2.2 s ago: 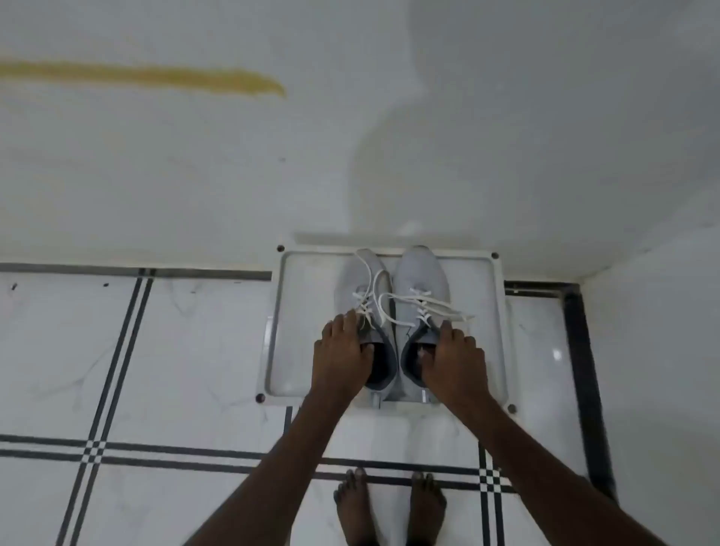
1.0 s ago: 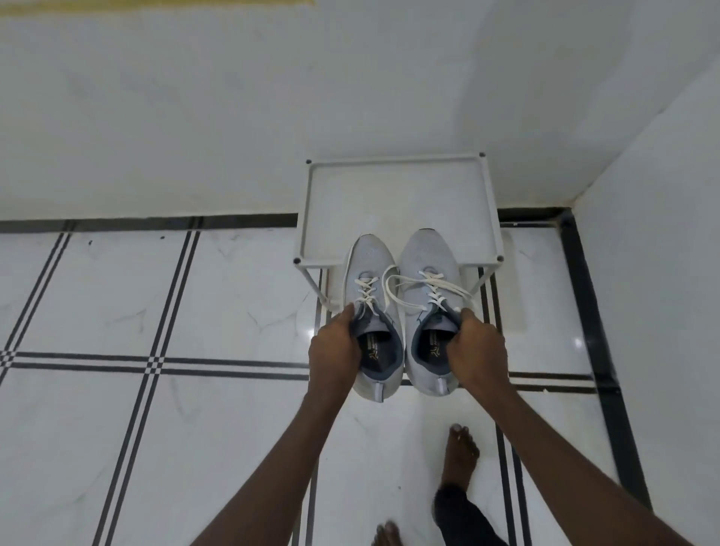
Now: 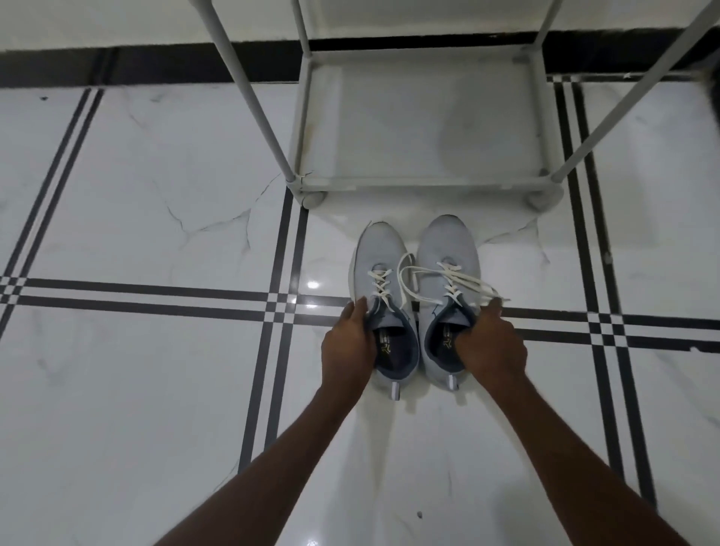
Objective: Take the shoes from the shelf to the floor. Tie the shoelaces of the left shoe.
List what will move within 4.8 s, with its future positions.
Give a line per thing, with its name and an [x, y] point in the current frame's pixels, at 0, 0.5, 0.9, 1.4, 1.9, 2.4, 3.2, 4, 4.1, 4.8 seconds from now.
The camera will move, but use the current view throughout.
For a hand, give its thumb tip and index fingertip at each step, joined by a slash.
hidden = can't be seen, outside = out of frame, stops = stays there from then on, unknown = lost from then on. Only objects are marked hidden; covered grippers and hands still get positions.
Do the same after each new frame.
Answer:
grey sneaker with white laces: [385, 306] [335, 305] [310, 316] [314, 314] [320, 322] [313, 332] [317, 330] stops
left hand: [365, 326]/[368, 300] [319, 310]/[317, 310] [262, 337]/[239, 352] [292, 319]/[281, 326] [272, 338]/[266, 340] [294, 270]/[298, 263] [303, 302]/[299, 299] [236, 299]/[235, 295] [222, 313]/[221, 311] [282, 314]/[276, 317]
right hand: [469, 333]/[495, 306] [343, 307]/[350, 299] [331, 314]/[366, 325] [333, 305]/[346, 325] [368, 300]/[377, 317] [335, 260]/[325, 256] [310, 256]/[327, 260] [366, 256]/[368, 271] [363, 271]/[376, 287] [333, 302]/[347, 317]

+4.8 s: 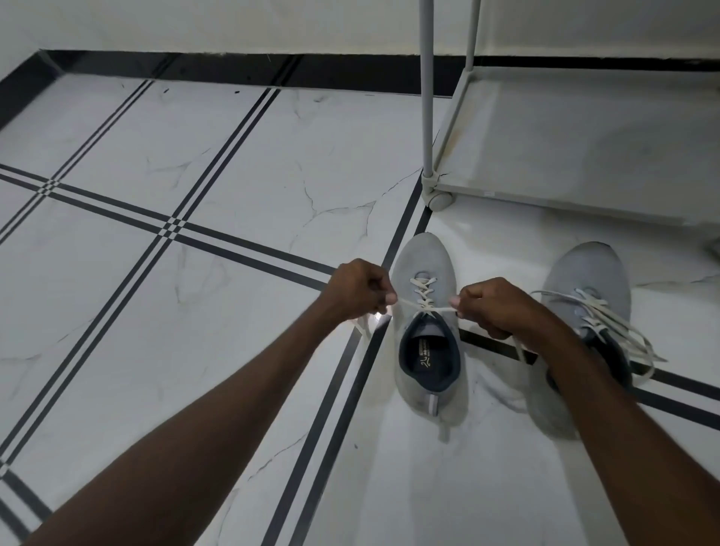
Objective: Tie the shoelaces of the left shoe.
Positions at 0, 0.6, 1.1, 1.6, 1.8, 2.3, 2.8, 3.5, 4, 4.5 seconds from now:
left hand: [393, 298]/[387, 300] [370, 317]/[370, 324] [413, 271]/[421, 278] [418, 295]/[430, 288] [421, 290]/[430, 295] [425, 305]/[420, 303] [426, 305]/[424, 303] [365, 322]/[362, 325] [389, 301]/[382, 290] [412, 329]/[403, 317]
right hand: [451, 299]/[463, 319] [476, 299]/[482, 323] [447, 291]/[430, 286] [448, 290]/[422, 277] [437, 286]/[421, 276] [440, 293]/[434, 290] [436, 304]/[428, 297] [479, 324]/[478, 336] [466, 310]/[466, 307] [436, 321]/[442, 322]

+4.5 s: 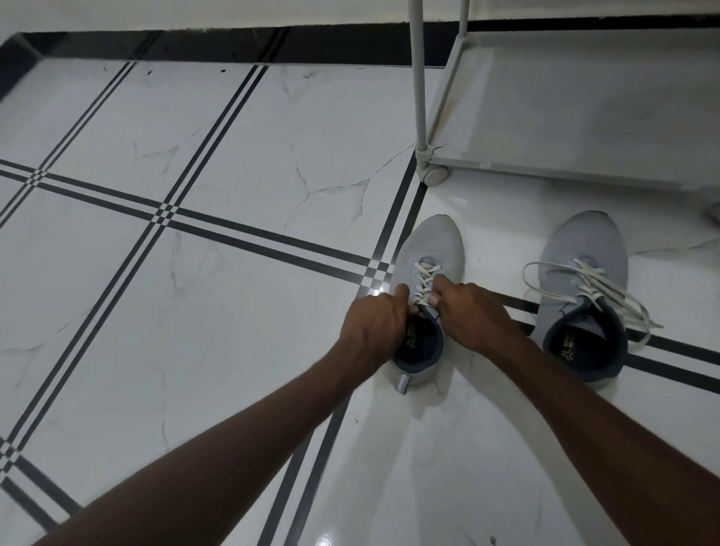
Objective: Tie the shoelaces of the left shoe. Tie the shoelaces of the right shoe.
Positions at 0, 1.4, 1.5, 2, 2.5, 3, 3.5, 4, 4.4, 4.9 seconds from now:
grey sneaker with white laces: [424, 299] [469, 302] stops
grey sneaker with white laces: [584, 301] [601, 309] [599, 308] [596, 310] [591, 315] [609, 316] [604, 316] [600, 318] [593, 314] [588, 313]
left hand: [409, 304]/[399, 293] [537, 307]/[510, 302] [503, 299]/[484, 290] [563, 302]/[547, 303] [513, 284]/[505, 283] [665, 276]/[647, 265] [635, 254]/[625, 259] [609, 249]/[623, 249] [534, 262]/[521, 243] [560, 300]/[550, 302]
right hand: [433, 296]/[439, 297] [622, 323]/[671, 355] [648, 329]/[698, 362] [628, 316]/[647, 345] [666, 322]/[702, 344] [689, 232]/[682, 235] [630, 256]/[622, 273] [612, 255]/[592, 260] [682, 267]/[705, 295] [620, 308]/[620, 313]

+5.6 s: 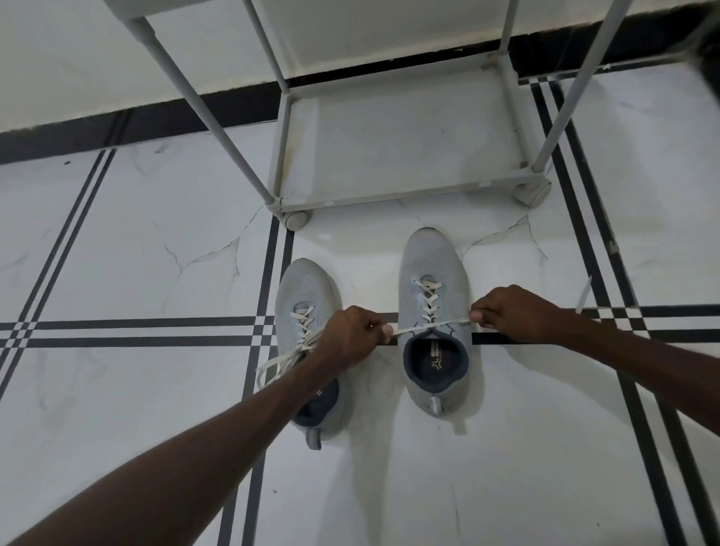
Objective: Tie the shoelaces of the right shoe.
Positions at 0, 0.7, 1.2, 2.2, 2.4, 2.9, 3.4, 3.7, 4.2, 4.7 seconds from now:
left hand: [388, 326]/[385, 340] [416, 254]/[424, 263] [429, 287]/[435, 279] [434, 298]/[435, 293] [427, 298]/[428, 295] [372, 328]/[372, 333] [410, 331]/[396, 317] [408, 326]/[385, 332] [378, 335]/[376, 334] [431, 322]/[412, 318]
right hand: [472, 313]/[497, 325] [457, 271]/[440, 277] [452, 286]/[428, 272] [447, 296]/[425, 294] [451, 290]/[447, 292] [501, 319]/[491, 322] [481, 316]/[471, 314] [485, 311]/[490, 315] [515, 322]/[494, 319] [450, 322]/[440, 305]

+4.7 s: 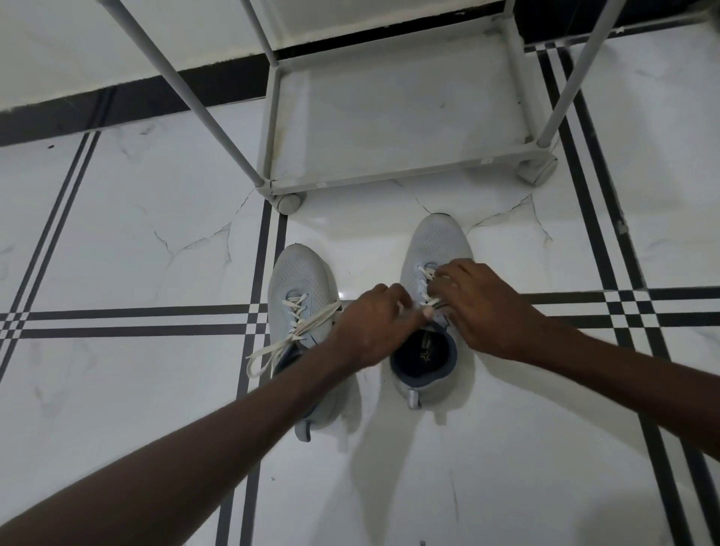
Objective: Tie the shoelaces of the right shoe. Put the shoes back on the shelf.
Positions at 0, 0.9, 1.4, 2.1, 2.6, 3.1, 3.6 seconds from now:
grey sneaker with white laces: [302, 335] [302, 335] [303, 336] [270, 280] hidden hidden outside
grey sneaker with white laces: [431, 310] [423, 321] [421, 318] [419, 270] hidden hidden outside
left hand: [427, 310]/[408, 306] [417, 312]/[397, 313] [309, 388]/[290, 350] [252, 371]/[264, 302] unknown
right hand: [448, 309]/[438, 292] [436, 310]/[439, 307] [415, 353]/[442, 310] [460, 315]/[455, 248] unknown

